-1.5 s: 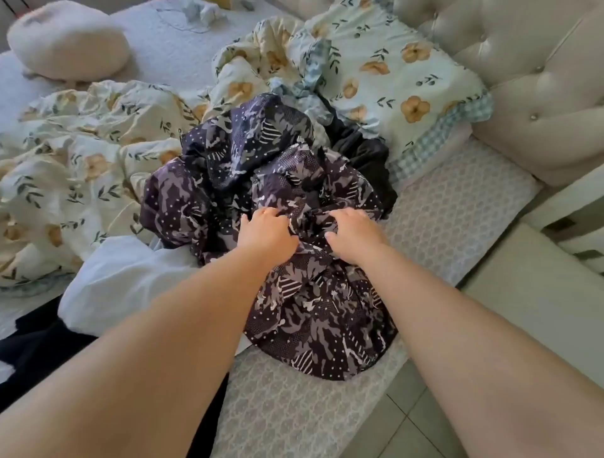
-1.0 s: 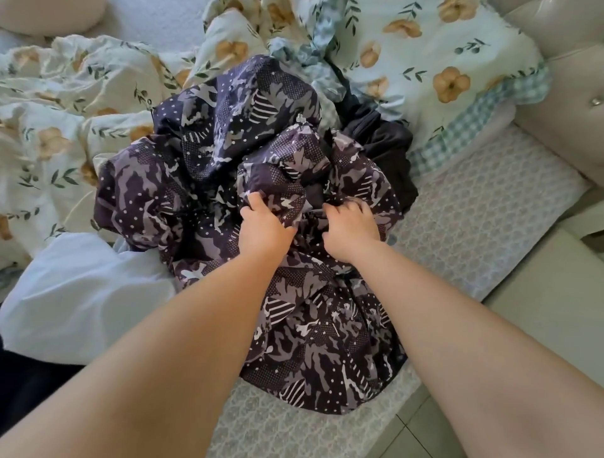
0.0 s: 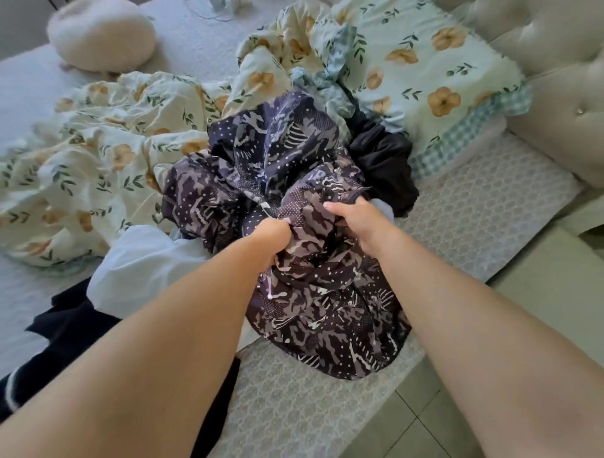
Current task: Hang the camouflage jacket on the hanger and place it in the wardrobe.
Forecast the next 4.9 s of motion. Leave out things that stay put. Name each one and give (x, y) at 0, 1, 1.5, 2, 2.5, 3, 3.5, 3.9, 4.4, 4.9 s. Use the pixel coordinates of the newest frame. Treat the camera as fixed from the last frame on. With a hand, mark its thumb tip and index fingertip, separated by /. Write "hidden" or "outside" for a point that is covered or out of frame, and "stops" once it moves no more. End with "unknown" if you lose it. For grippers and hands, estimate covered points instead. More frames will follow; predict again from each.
purple camouflage jacket: (297, 241) (299, 247) (336, 255) (373, 308) (380, 327) (374, 340) (364, 339) (372, 341) (402, 377) (399, 400)
pale bluish-white garment: (382, 210) (345, 209) (367, 196) (431, 241) (444, 257) (433, 266) (431, 255) (454, 251) (491, 272) (485, 340)
left hand: (285, 224)/(284, 231) (320, 204)/(319, 218) (346, 186)/(342, 192) (420, 223)/(405, 230) (462, 281)/(422, 263) (439, 292)/(413, 279) (437, 283)/(414, 268) (462, 283)/(447, 265) (538, 286)/(548, 283) (582, 296)/(568, 330)
right hand: (316, 203)/(337, 200) (317, 248)/(297, 224) (383, 221)/(368, 207) (435, 303)/(413, 265) (452, 315)/(421, 288) (431, 317)/(405, 298) (427, 302)/(415, 273) (469, 282)/(468, 249) (510, 326)/(490, 342) (500, 295)/(476, 263)

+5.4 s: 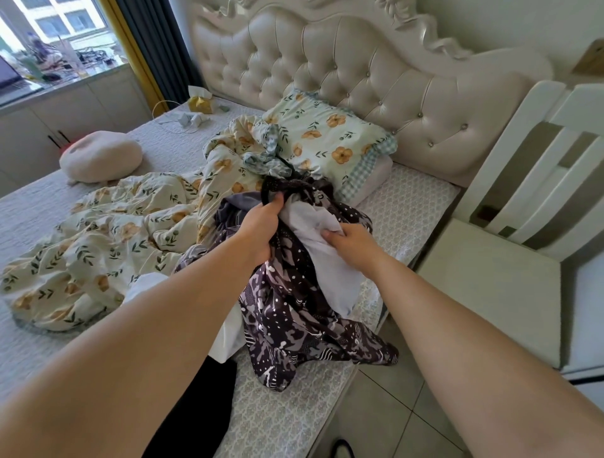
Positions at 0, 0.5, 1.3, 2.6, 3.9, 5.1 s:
purple camouflage jacket: (288, 279) (283, 277) (271, 278) (282, 273) (320, 199) outside
pale bluish-white garment: (326, 253) (327, 279) (330, 294) (333, 373) stops
left hand: (285, 194)/(295, 202) (259, 185)/(277, 202) (290, 181)/(294, 194) (280, 181)/(279, 191) (272, 91)/(267, 117) outside
right hand: (324, 228)/(339, 243) (321, 251)/(323, 250) (284, 209)/(287, 213) (304, 213)/(311, 227) (409, 54)/(396, 31) unknown

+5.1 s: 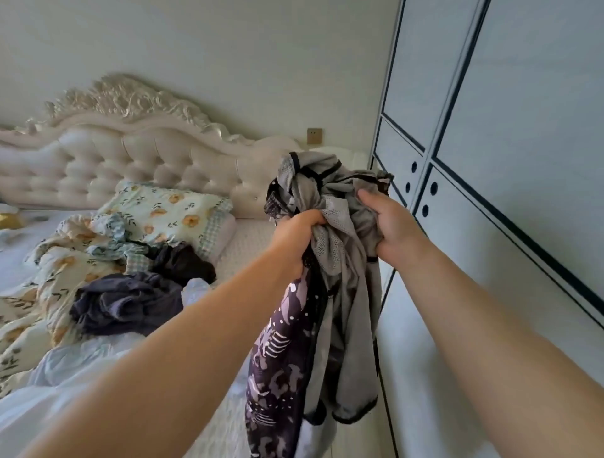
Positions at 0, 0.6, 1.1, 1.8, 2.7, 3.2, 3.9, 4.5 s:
purple camouflage jacket: (321, 293) (446, 424) outside hidden hidden hidden hidden hidden
left hand: (329, 219)/(324, 214) (491, 265)/(506, 299) outside unknown
right hand: (353, 193)/(337, 188) (484, 283)/(491, 265) unknown

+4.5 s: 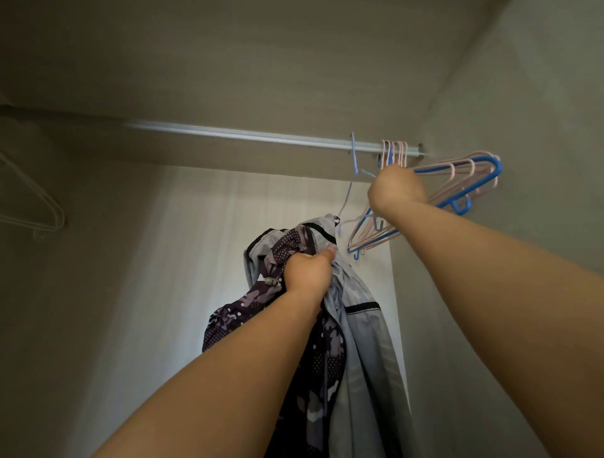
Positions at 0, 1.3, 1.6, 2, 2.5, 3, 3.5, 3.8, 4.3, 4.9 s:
purple camouflage jacket: (321, 340) outside outside outside outside outside outside outside outside outside
lavender wire hanger: (363, 194) (268, 343) (240, 449) outside outside outside outside outside outside outside
left hand: (334, 248)/(331, 261) (213, 419)/(198, 443) (96, 441)/(152, 451) outside outside outside outside outside outside outside
right hand: (390, 184)/(389, 182) (350, 395)/(328, 391) outside outside outside outside outside outside outside outside

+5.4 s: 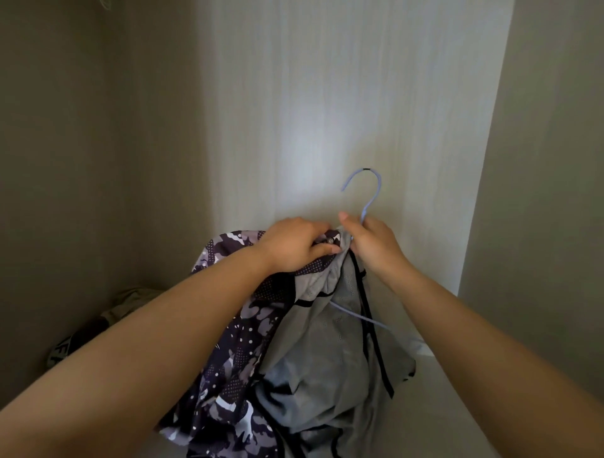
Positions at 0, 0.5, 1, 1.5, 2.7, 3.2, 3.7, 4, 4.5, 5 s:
purple camouflage jacket: (288, 345) (283, 342) (267, 337) (266, 333) (292, 311) (280, 311) (292, 312) (286, 314) (302, 308) (313, 268)
lavender wire hanger: (351, 269) (311, 226) (280, 211) (272, 246) (282, 202) (271, 202) (284, 216) (282, 215) (314, 213) (330, 182)
left hand: (339, 245)/(321, 239) (290, 211)/(282, 207) (259, 200)/(252, 196) (242, 225)/(249, 211) (259, 191)/(253, 183) (242, 189)/(238, 181) (257, 203)/(257, 192) (254, 199)/(251, 189) (287, 179)/(287, 180) (221, 90)/(227, 93)
right hand: (340, 211)/(348, 236) (341, 300)/(353, 310) (352, 283)/(350, 295) (399, 214)/(409, 232) (370, 189)/(373, 173) (375, 200)/(379, 209) (405, 183)/(390, 187) (377, 171)/(387, 196) (327, 182)/(339, 186) (361, 152)/(370, 150)

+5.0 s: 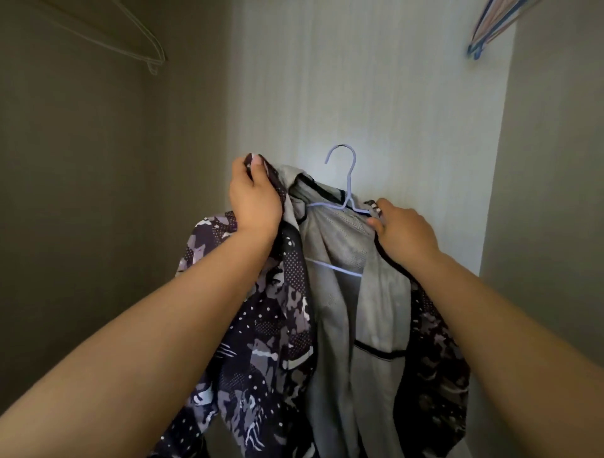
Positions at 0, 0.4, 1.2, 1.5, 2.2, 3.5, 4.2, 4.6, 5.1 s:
purple camouflage jacket: (321, 321) (337, 315) (335, 301) (348, 290) (362, 219) (379, 77) (352, 102) (344, 125) (331, 114)
lavender wire hanger: (340, 236) (360, 202) (330, 177) (320, 176) (370, 82) outside outside outside hidden
left hand: (249, 156)/(253, 157) (326, 211)/(321, 200) (328, 205)/(293, 206) (359, 163)/(354, 186) (403, 120)/(379, 77) outside/(359, 14) (304, 40)/(303, 55) (303, 53)/(283, 43) outside
right hand: (370, 211)/(378, 209) (371, 198)/(385, 201) (364, 199)/(357, 176) (348, 200)/(349, 186) (420, 94)/(425, 111) outside outside outside unknown

